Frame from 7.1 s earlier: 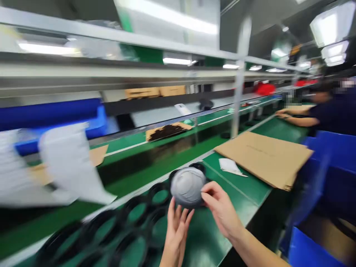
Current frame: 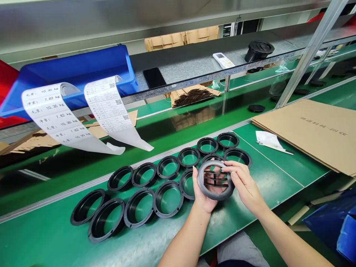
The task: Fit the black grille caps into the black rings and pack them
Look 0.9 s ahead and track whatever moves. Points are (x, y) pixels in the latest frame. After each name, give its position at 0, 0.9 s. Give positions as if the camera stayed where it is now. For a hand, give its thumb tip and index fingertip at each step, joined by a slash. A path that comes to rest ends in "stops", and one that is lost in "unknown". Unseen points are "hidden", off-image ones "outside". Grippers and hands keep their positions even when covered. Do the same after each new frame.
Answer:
black round grille cap: (215, 179) (229, 194)
left hand: (194, 167)/(213, 161) (216, 174)/(236, 174)
right hand: (233, 174)/(224, 172) (229, 211)/(224, 176)

